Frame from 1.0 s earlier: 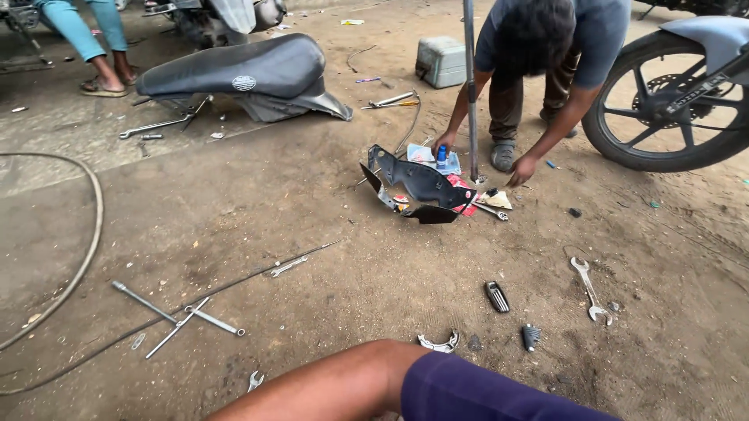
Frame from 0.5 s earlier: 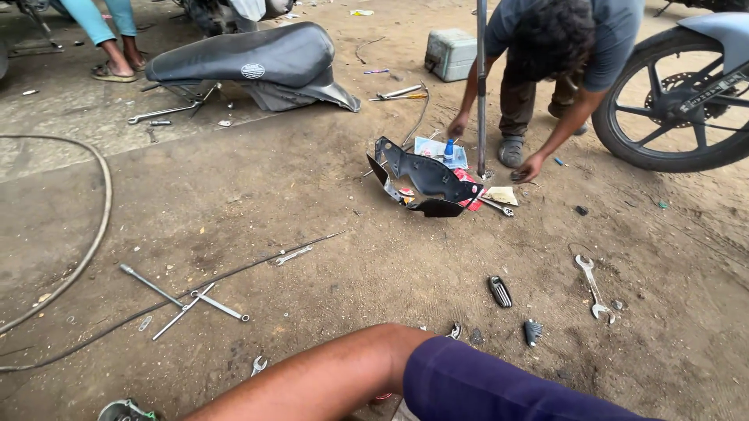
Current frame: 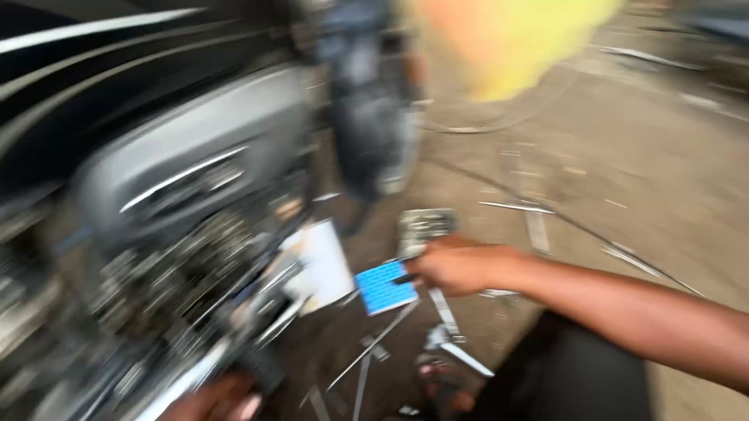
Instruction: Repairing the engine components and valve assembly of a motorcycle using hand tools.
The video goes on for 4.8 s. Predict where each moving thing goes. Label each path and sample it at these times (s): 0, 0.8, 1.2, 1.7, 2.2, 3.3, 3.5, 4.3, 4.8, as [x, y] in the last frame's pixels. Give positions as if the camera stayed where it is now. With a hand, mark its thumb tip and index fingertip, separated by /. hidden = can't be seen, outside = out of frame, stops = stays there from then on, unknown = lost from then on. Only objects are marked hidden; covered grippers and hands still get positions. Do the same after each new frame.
small dark-handled screwdriver: [405, 278] [237, 232] [221, 224] [234, 230] [226, 226] [228, 229] [226, 232] [247, 235] [289, 269]
right hand: [422, 287]/[412, 279] [256, 236]/[250, 235] [246, 235]/[243, 240] [261, 240]/[252, 237] [246, 231]/[243, 231] [253, 232]/[247, 230] [249, 234]/[244, 232] [263, 243]/[254, 235] [347, 303]/[347, 296]

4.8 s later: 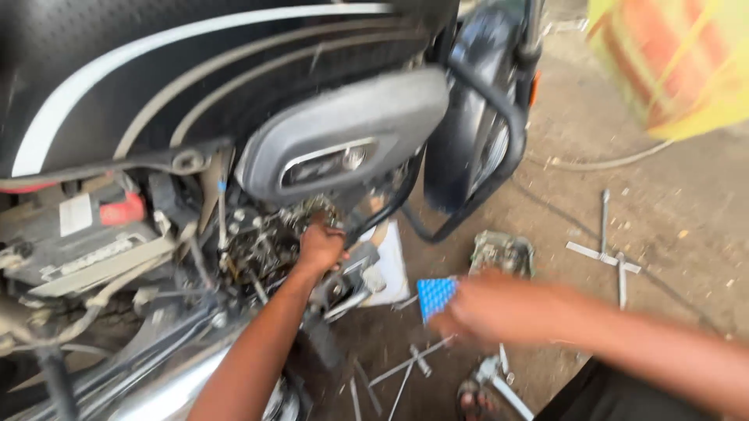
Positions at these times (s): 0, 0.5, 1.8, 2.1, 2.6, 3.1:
small dark-handled screwdriver: [393, 271] [453, 345] [454, 344] [450, 346] [450, 348] [463, 356]
left hand: [340, 238]/[328, 211] [354, 245]/[347, 217] [337, 213]/[338, 214] [340, 212]/[337, 215] [337, 214]/[331, 218] [420, 351]/[413, 348]
right hand: [448, 326]/[447, 317] [477, 356]/[457, 339] [480, 358]/[460, 339] [480, 359]/[458, 339] [480, 361]/[456, 342] [487, 362]/[485, 355]

